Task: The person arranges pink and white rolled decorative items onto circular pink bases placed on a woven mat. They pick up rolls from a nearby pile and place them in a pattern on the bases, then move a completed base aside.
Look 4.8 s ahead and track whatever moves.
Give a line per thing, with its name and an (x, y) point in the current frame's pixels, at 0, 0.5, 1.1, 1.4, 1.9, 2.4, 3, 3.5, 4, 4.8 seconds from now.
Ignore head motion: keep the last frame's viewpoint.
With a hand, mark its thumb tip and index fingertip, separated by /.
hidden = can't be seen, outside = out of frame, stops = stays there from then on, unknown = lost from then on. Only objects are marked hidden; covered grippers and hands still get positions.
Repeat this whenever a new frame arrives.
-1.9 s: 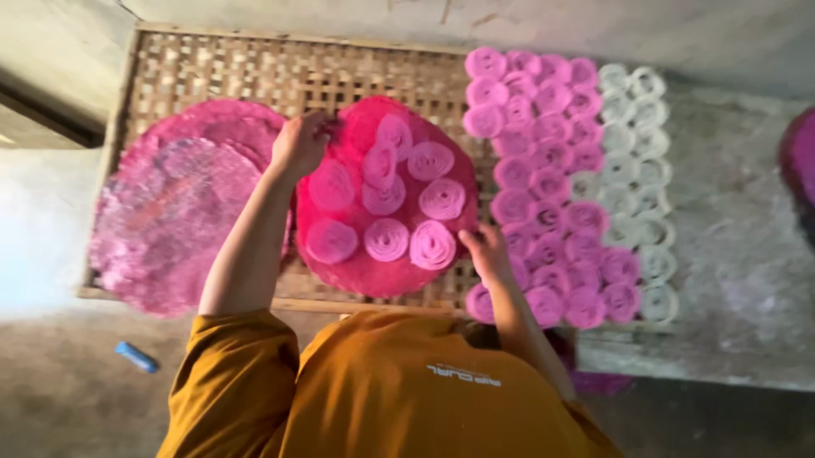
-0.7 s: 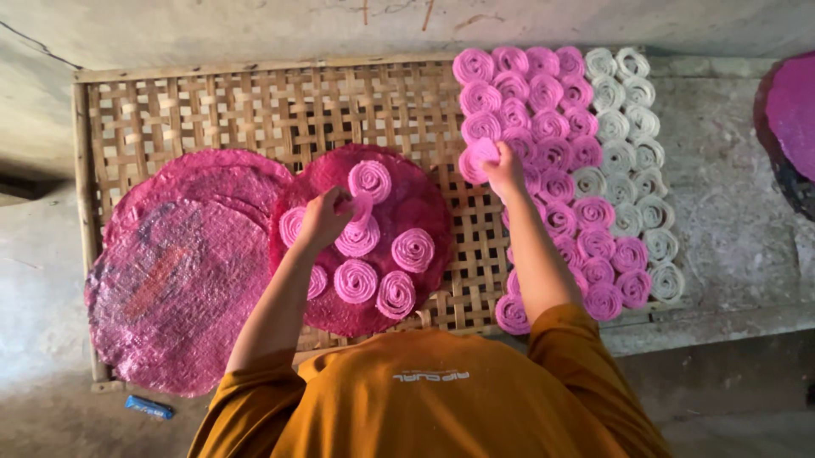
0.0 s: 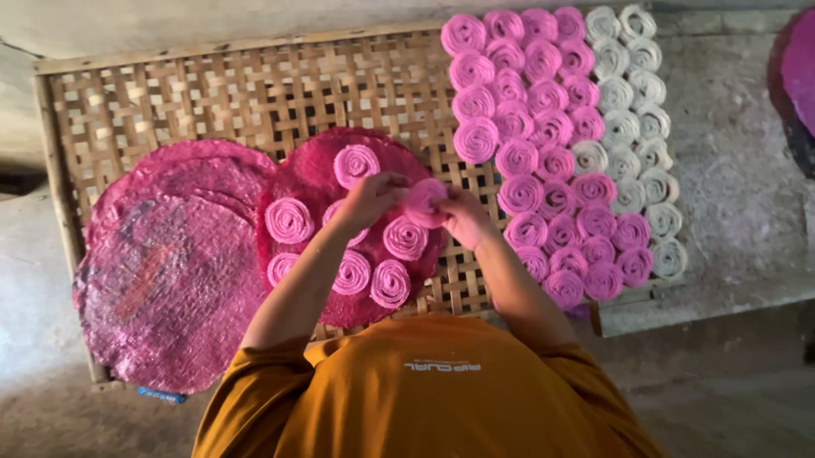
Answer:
pink spiral roll: (425, 202) (483, 176) (504, 172) stops
pink spiral roll: (357, 165) (360, 170) (456, 206) (484, 207) (493, 207) (498, 208) (510, 201) stops
pink spiral roll: (405, 238) (405, 238) (413, 236) (417, 235) (418, 234) (424, 239) (496, 245) (510, 236) (516, 232) (516, 232)
pink spiral roll: (344, 221) (344, 221) (344, 221) (344, 221) (344, 221) (344, 221) (366, 214) (371, 215) (490, 268) (504, 262)
pink spiral roll: (390, 284) (390, 284) (390, 284) (390, 284) (390, 284) (390, 284) (390, 284) (390, 284) (407, 276) (456, 291)
left hand: (399, 192)/(401, 179) (348, 167)/(330, 141) (443, 227)/(440, 201) (415, 233)/(417, 212) (415, 230)/(412, 204) (421, 231)/(420, 221) (379, 215)/(370, 192) (377, 214)/(371, 205) (414, 273)/(415, 246) (449, 285)/(447, 266)
right hand: (435, 203)/(429, 188) (483, 179)/(496, 159) (471, 197)/(449, 203) (487, 206)/(493, 197) (496, 207)/(508, 188) (499, 209)/(518, 183) (503, 244)/(504, 230) (499, 239)/(505, 226) (491, 268)/(497, 260) (467, 299)/(468, 285)

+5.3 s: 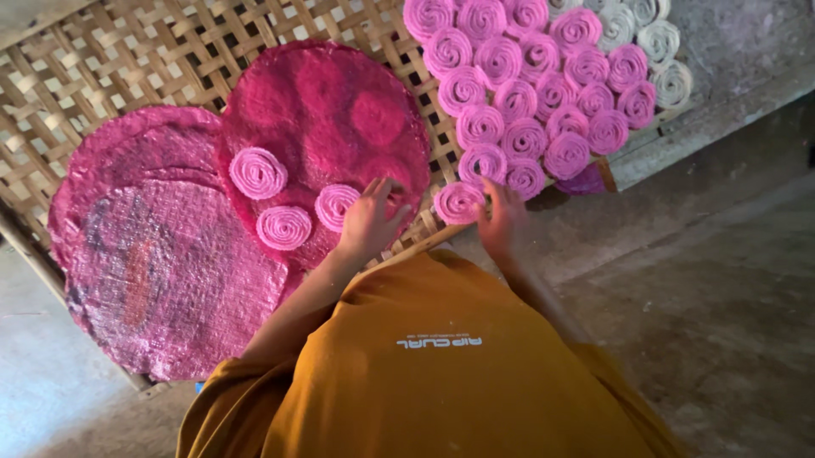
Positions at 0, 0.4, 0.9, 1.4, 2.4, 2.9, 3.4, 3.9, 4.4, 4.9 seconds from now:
round crimson mesh sheet: (323, 153) (323, 153) (323, 153) (323, 153) (323, 153) (323, 153) (323, 153) (323, 153) (323, 153) (268, 184)
pink spiral roll: (483, 165) (481, 166) (483, 166) (469, 176) (378, 209) stops
pink spiral roll: (458, 204) (357, 241) stops
pink spiral roll: (337, 207) (337, 207) (350, 209) (343, 213) outside outside stops
pink spiral roll: (257, 173) (257, 173) (257, 173) (257, 173) (180, 218) (189, 107) outside outside outside outside
pink spiral roll: (284, 226) (284, 226) (284, 226) (284, 226) (284, 226) (284, 226) (284, 226) (264, 258) (322, 184) (348, 11)
left hand: (408, 209)/(401, 192) (415, 205)/(412, 188) (347, 199)/(335, 174) (333, 207)/(327, 193) (197, 228)/(192, 218) (175, 124)/(196, 99) (227, 168)/(215, 151) (233, 254)/(218, 250) (278, 203)/(269, 190) (189, 214)/(152, 204)
right hand: (477, 204)/(483, 179) (491, 167)/(489, 161) (493, 166)/(493, 162) (481, 176)/(472, 160) outside outside outside outside (292, 146)/(286, 171) (319, 12)/outside

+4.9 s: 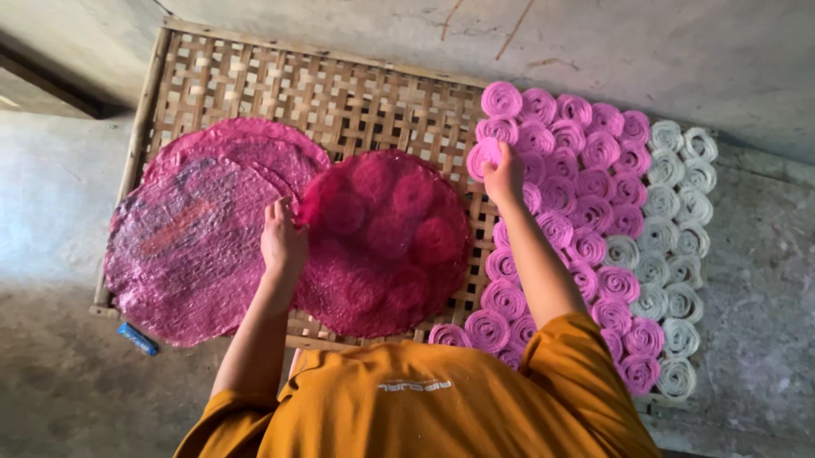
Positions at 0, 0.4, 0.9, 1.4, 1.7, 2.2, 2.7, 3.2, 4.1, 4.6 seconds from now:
round crimson mesh sheet: (381, 243) (235, 246) (206, 246) (248, 244) stops
round dark red mesh sheet: hidden (410, 247) (410, 247) (410, 247) (410, 247) (410, 247) (410, 247) (436, 244) (420, 220) (420, 220)
pink spiral roll: (485, 160) (492, 157) (524, 163) stops
pink spiral roll: hidden (414, 196) (428, 198) (506, 201) (508, 203) (531, 197) stops
pink spiral roll: hidden hidden (396, 187) (396, 187) (409, 192) (409, 191) (519, 248) (531, 229) (551, 232) (551, 232)
pink spiral roll: hidden (465, 248) (465, 248) (465, 248) (465, 248) (465, 248) (465, 248) (465, 248) (474, 215) (472, 219)
pink spiral roll: hidden hidden (422, 244) (422, 244) (422, 244) (422, 244) (422, 244) (422, 244) (414, 219) (415, 218)
left hand: (307, 223)/(290, 200) (237, 222)/(242, 223) (119, 260)/(97, 251) (382, 207)/(377, 186) (400, 193)/(391, 180) (409, 187)/(401, 171) (378, 210)/(365, 188) (385, 201)/(381, 193) (425, 216)/(423, 203) (437, 220)/(433, 201)
right hand: (485, 160)/(496, 144) (479, 169)/(492, 146) (435, 212)/(437, 210) (509, 200)/(521, 185) (524, 190)/(539, 180) (518, 175)/(532, 168) (526, 249)/(527, 237) (533, 235)/(547, 219) (492, 215)/(494, 213) (484, 231)/(494, 219)

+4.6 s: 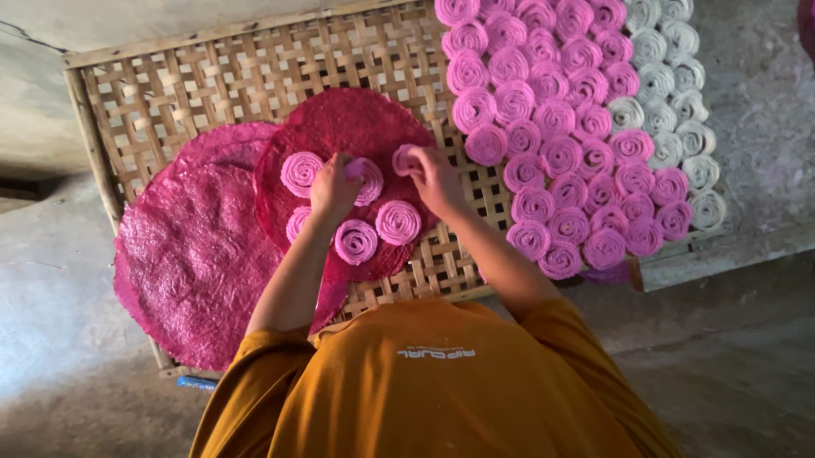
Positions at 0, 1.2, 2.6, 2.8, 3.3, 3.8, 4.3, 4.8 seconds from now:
pink spiral roll: (409, 160) (492, 179) (488, 177) (473, 191) stops
pink spiral roll: (362, 181) (366, 182) (484, 228) stops
pink spiral roll: (397, 221) (397, 221) (403, 225) (419, 234) (455, 150) (404, 15) (395, 25) (395, 25)
pink spiral roll: (302, 174) (302, 174) (302, 174) (302, 174) (302, 174) (292, 180) (311, 130) (397, 68)
pink spiral roll: (301, 225) (301, 225) (301, 225) (301, 225) (301, 225) (301, 225) (301, 225) (286, 245)
left hand: (360, 178)/(349, 160) (379, 182)/(374, 170) (396, 218)/(393, 207) (421, 238)/(420, 232) (287, 187)/(257, 171) (286, 183)/(266, 172) (314, 142)/(306, 134) (270, 236)/(251, 216)
right hand: (410, 171)/(413, 155) (492, 186)/(507, 167) (501, 179)/(509, 171) (462, 229)/(448, 232) (454, 150)/(457, 130) (406, 8)/outside (348, 93)/(337, 113) (399, 63)/(400, 47)

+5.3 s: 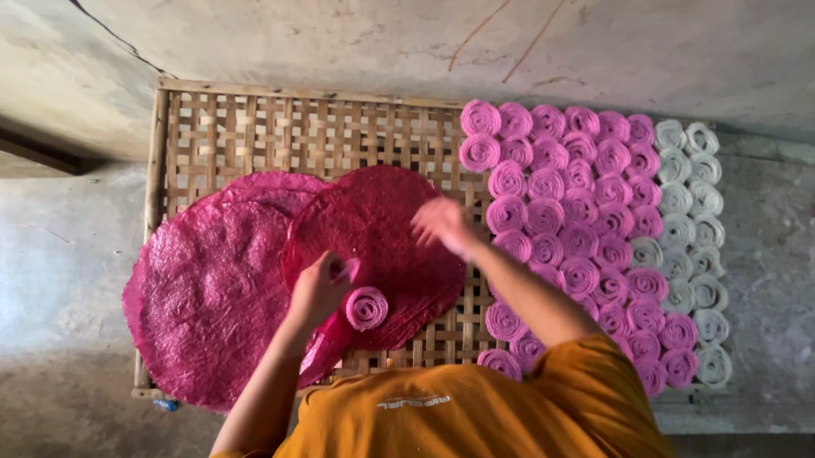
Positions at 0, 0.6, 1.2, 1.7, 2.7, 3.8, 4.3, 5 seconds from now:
round crimson mesh sheet: (219, 305) (219, 305) (219, 305) (219, 305) hidden (279, 296) (313, 283) (401, 269)
round dark red mesh sheet: (373, 257) (373, 257) (373, 257) (373, 257) (251, 284) (288, 290) (320, 269) (393, 253)
stack of shiny pink round sheets: (237, 289) (237, 289) (237, 289) (237, 289) (237, 289) (293, 284) (321, 280) (396, 266)
pink spiral roll: (346, 271) (465, 187) (458, 195) (458, 195) (458, 195) (458, 195) (458, 195) hidden
pink spiral roll: (367, 308) (362, 309) (424, 273) (465, 213) (458, 214) (480, 225) (480, 225) hidden
left hand: (352, 272)/(344, 267) (352, 312)/(346, 290) (398, 283)/(396, 272) (290, 259)/(262, 239) (174, 325)/(156, 323) (211, 325)/(186, 321) (249, 299)/(205, 283) (338, 276)/(338, 254)
right hand: (430, 199)/(425, 211) (468, 185)/(474, 165) (435, 263)/(419, 264) (464, 214)/(467, 194) (460, 217)/(464, 219) (355, 256)/(368, 238) (370, 251)/(390, 226) (491, 300)/(496, 281)

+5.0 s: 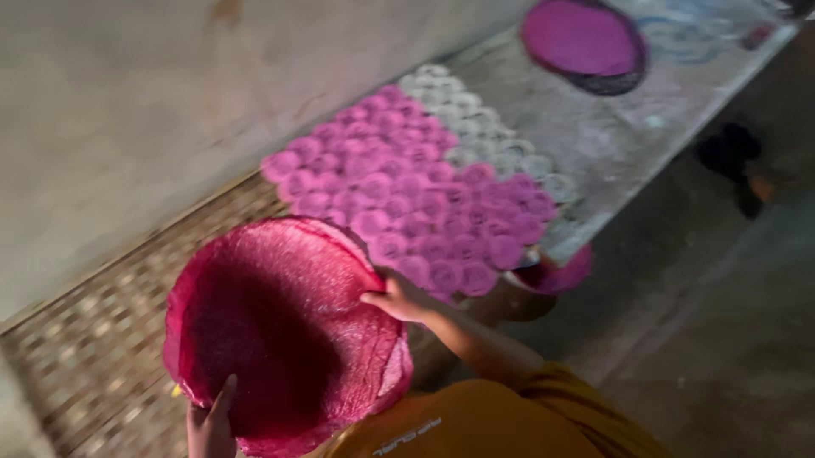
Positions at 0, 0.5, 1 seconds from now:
round crimson mesh sheet: (287, 336) (688, 254) outside
round dark red mesh sheet: (283, 331) (644, 262) outside
stack of shiny pink round sheets: (290, 338) (678, 260) outside
left hand: (234, 384)/(226, 368) (552, 247)/(539, 232) (637, 204)/(629, 191)
right hand: (363, 301)/(359, 285) (736, 278)/(729, 259) outside

